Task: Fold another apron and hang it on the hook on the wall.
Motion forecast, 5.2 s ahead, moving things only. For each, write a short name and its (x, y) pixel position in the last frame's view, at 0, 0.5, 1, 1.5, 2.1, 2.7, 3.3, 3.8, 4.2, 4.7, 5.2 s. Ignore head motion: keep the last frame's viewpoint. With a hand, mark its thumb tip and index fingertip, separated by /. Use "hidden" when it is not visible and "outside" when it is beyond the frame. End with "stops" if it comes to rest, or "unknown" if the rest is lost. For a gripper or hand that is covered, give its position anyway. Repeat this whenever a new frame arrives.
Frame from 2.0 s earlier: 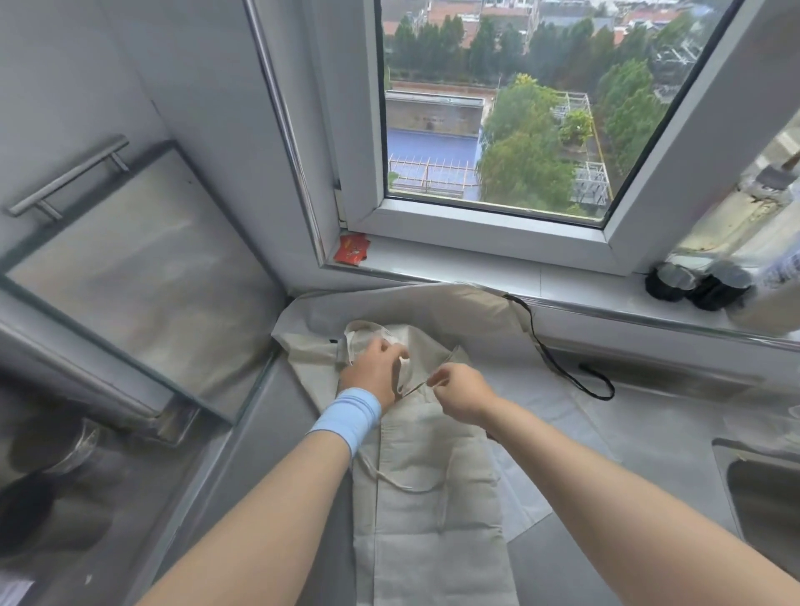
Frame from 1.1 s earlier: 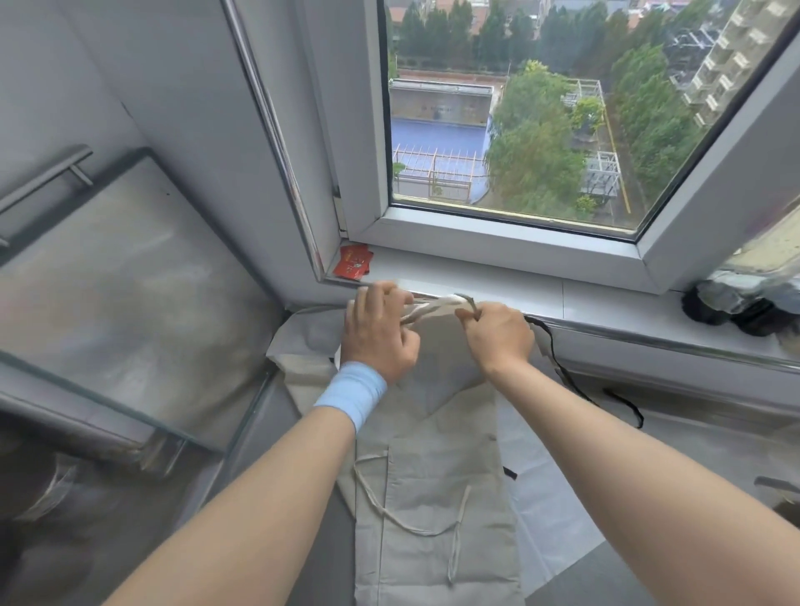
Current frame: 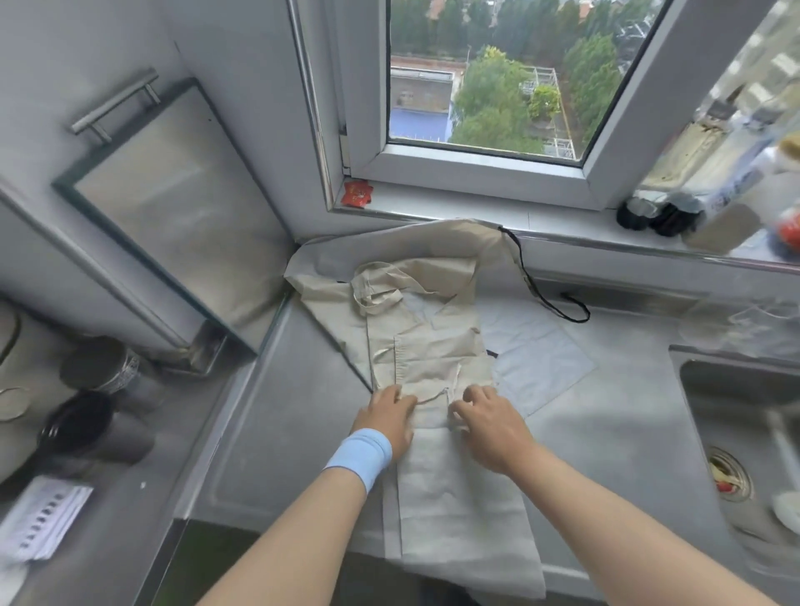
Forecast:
beige apron with COOKING print and beige straps: (438, 400) (437, 419) (459, 444) (480, 492) (445, 398) (440, 415) (433, 428) (431, 388) (433, 381) (435, 388) (434, 387)
left hand: (408, 429)/(415, 399) (433, 540)/(434, 506) outside/(471, 549) (439, 527)/(439, 537) (434, 421)/(438, 393) (424, 448)/(428, 410) (384, 350)/(389, 321) (385, 312)/(380, 306) (386, 262)/(396, 241) (391, 309)/(385, 296) (388, 321)/(401, 300)
right hand: (467, 432)/(458, 417) (472, 598)/(452, 518) (506, 565)/(507, 558) (545, 559)/(537, 546) (495, 372)/(490, 373) (464, 441)/(453, 408) (456, 396)/(455, 377) (474, 275)/(473, 280) (465, 299)/(455, 285) (416, 324)/(411, 321) (444, 313)/(435, 309)

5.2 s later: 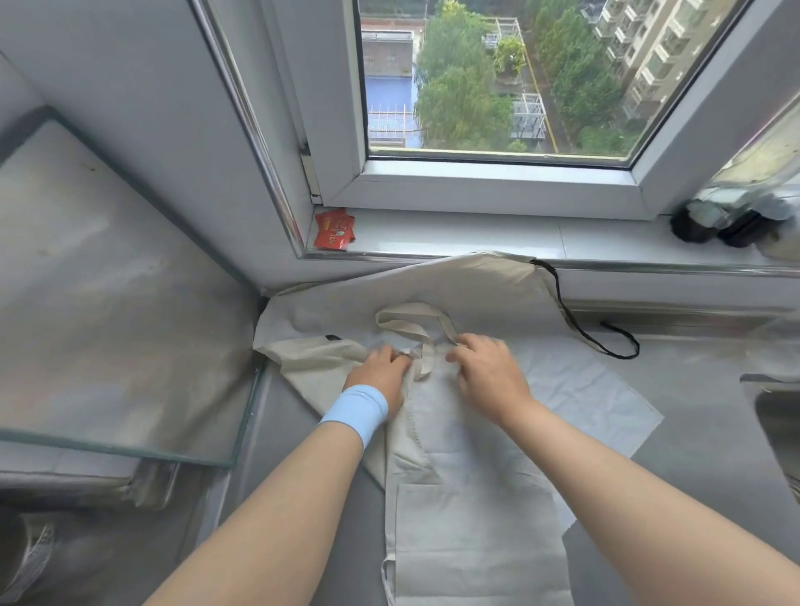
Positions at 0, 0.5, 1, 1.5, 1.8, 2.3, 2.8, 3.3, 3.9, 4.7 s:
beige apron with COOKING print and beige straps: (468, 480) (476, 519) (473, 543) (488, 562) (500, 562) (498, 548) (467, 452) (464, 448) (489, 539) (481, 521)
left hand: (395, 390)/(408, 357) (377, 432)/(383, 424) (389, 591)/(387, 601) outside outside (427, 514)/(435, 492) (438, 471)/(444, 422) (431, 538)/(433, 480) (441, 465)/(447, 453) (413, 393)/(418, 399)
right hand: (467, 377)/(454, 369) (515, 448)/(502, 442) (510, 578)/(495, 541) outside outside (586, 521)/(567, 520) (524, 415)/(531, 379) (501, 517)/(482, 479) (498, 472)/(484, 458) (504, 383)/(508, 379)

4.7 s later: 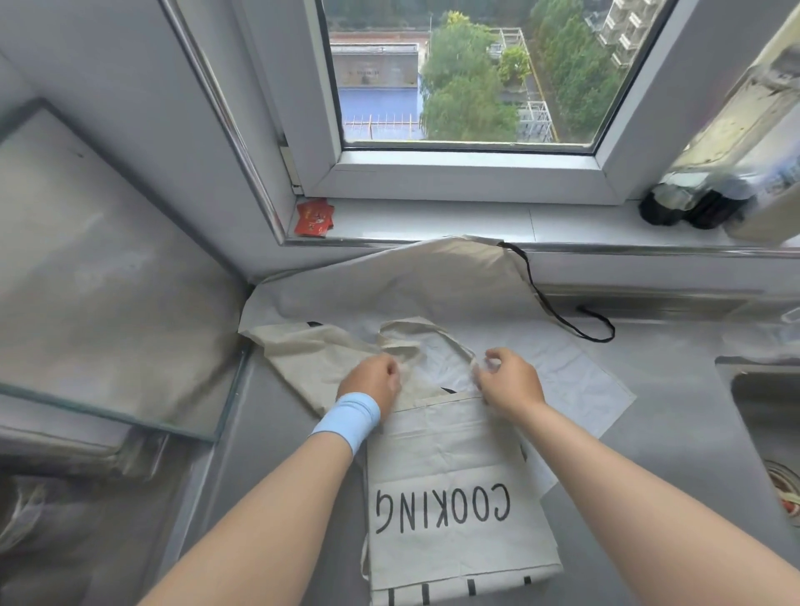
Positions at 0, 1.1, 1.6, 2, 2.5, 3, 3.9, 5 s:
beige apron with COOKING print and beige straps: (452, 494) (455, 479) (447, 482) (445, 482) (443, 503) (441, 464) (436, 466) (422, 440)
left hand: (390, 372)/(394, 378) (409, 446)/(419, 430) (431, 513)/(433, 499) (412, 550)/(420, 532) (401, 498)/(385, 495) (405, 466)/(413, 444) (391, 471)/(387, 427) (385, 434)/(387, 420)
right hand: (477, 362)/(483, 360) (482, 397)/(486, 384) (470, 511)/(473, 499) (504, 559)/(489, 525) (495, 496)/(506, 492) (465, 445)/(489, 436) (460, 484)/(444, 433) (455, 418)/(470, 398)

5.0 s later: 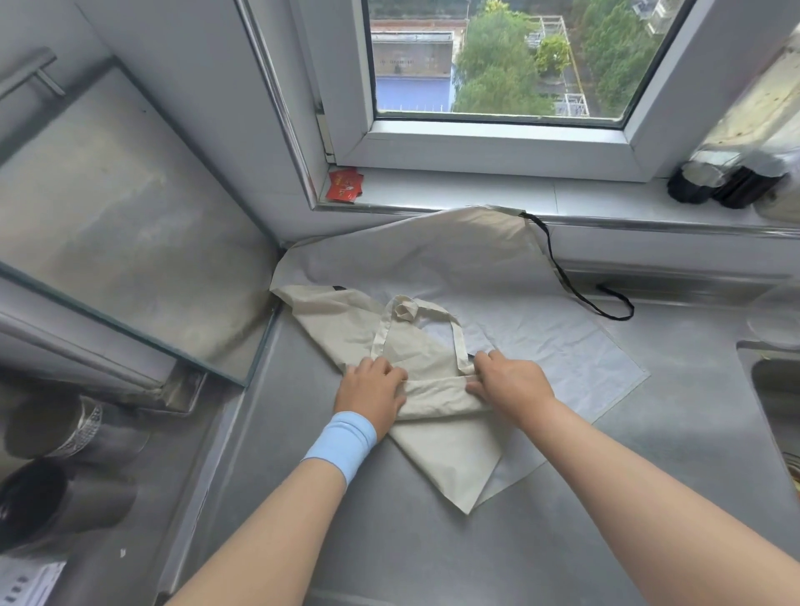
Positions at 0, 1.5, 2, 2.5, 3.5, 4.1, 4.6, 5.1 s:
beige apron with COOKING print and beige straps: (435, 397) (429, 387) (439, 381) (437, 368) (463, 239) (421, 242) (310, 210) (291, 182)
left hand: (400, 389)/(403, 377) (402, 380)/(398, 375) (417, 401)/(422, 398) (409, 374)/(420, 368) (473, 265)/(483, 255) (459, 250)/(417, 235) (358, 234)/(369, 222) (334, 221)/(351, 182)
right hand: (468, 379)/(483, 362) (466, 375)/(472, 359) (477, 399)/(469, 393) (480, 380)/(474, 366) (483, 209)/(474, 186) (438, 196)/(418, 185) (316, 182)/(302, 175) (251, 139)/(281, 156)

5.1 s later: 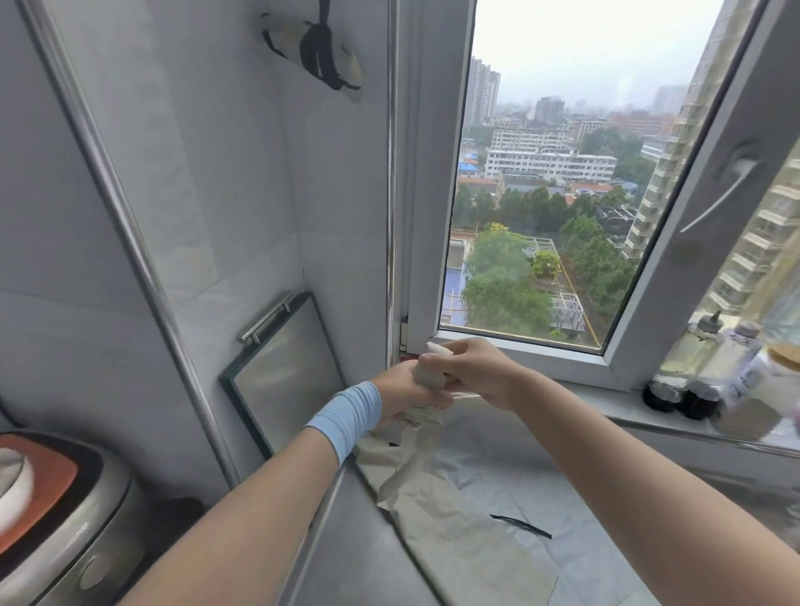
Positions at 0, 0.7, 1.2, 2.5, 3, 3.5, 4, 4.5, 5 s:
beige apron with COOKING print and beige straps: (429, 381) (414, 333) (425, 358) (414, 350) (438, 345) (435, 368) (449, 544) (454, 572) (457, 575)
left hand: (451, 404)/(456, 383) (431, 317)/(429, 330) (435, 376)/(419, 351) (425, 351)/(413, 319) (440, 352)/(427, 309) (447, 377)/(420, 342) (463, 549)/(440, 524) (447, 565)/(450, 548) (446, 553)/(449, 550)
right hand: (420, 362)/(422, 366) (454, 368)/(454, 372) (501, 354)/(513, 363) (433, 350)/(428, 352) (439, 342)/(449, 356) (436, 365)/(451, 379) (452, 532)/(469, 536) (453, 562)/(470, 567) (457, 535)/(457, 549)

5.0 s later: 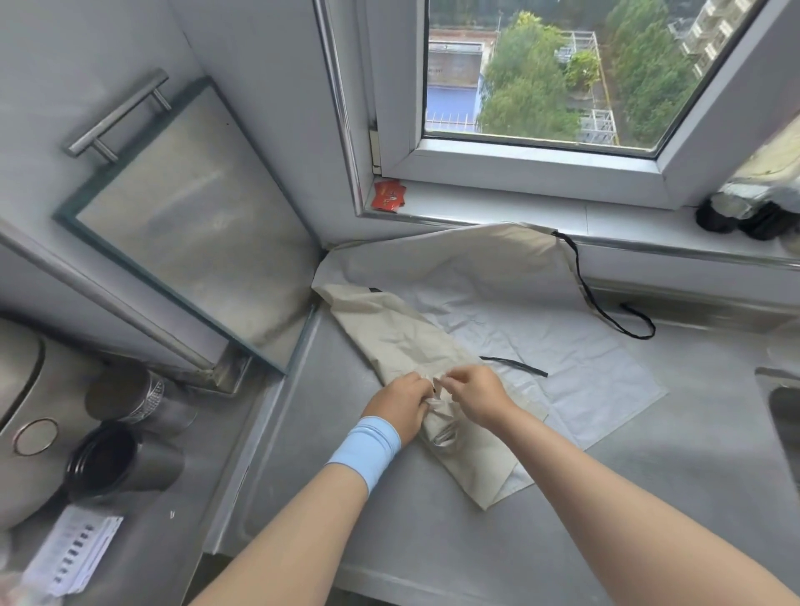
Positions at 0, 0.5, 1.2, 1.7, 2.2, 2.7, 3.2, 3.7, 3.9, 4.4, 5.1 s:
beige apron with COOKING print and beige straps: (438, 419) (437, 421) (438, 437) (436, 434) (456, 441) (466, 384) (451, 229) (395, 155) (374, 108) outside hidden
left hand: (425, 399)/(429, 396) (425, 391)/(427, 386) (440, 422)/(444, 415) (438, 394)/(435, 392) (454, 433)/(445, 406) (465, 385)/(461, 352) (444, 195)/(447, 207) (389, 154)/(380, 128) (367, 102)/(360, 90) outside unknown
right hand: (439, 381)/(438, 395) (431, 410)/(433, 407) (449, 417)/(445, 427) (445, 416)/(443, 415) (456, 408)/(464, 421) (462, 320)/(477, 333) (425, 127)/(433, 169) (345, 2)/(361, 43) outside/(319, 3) unknown

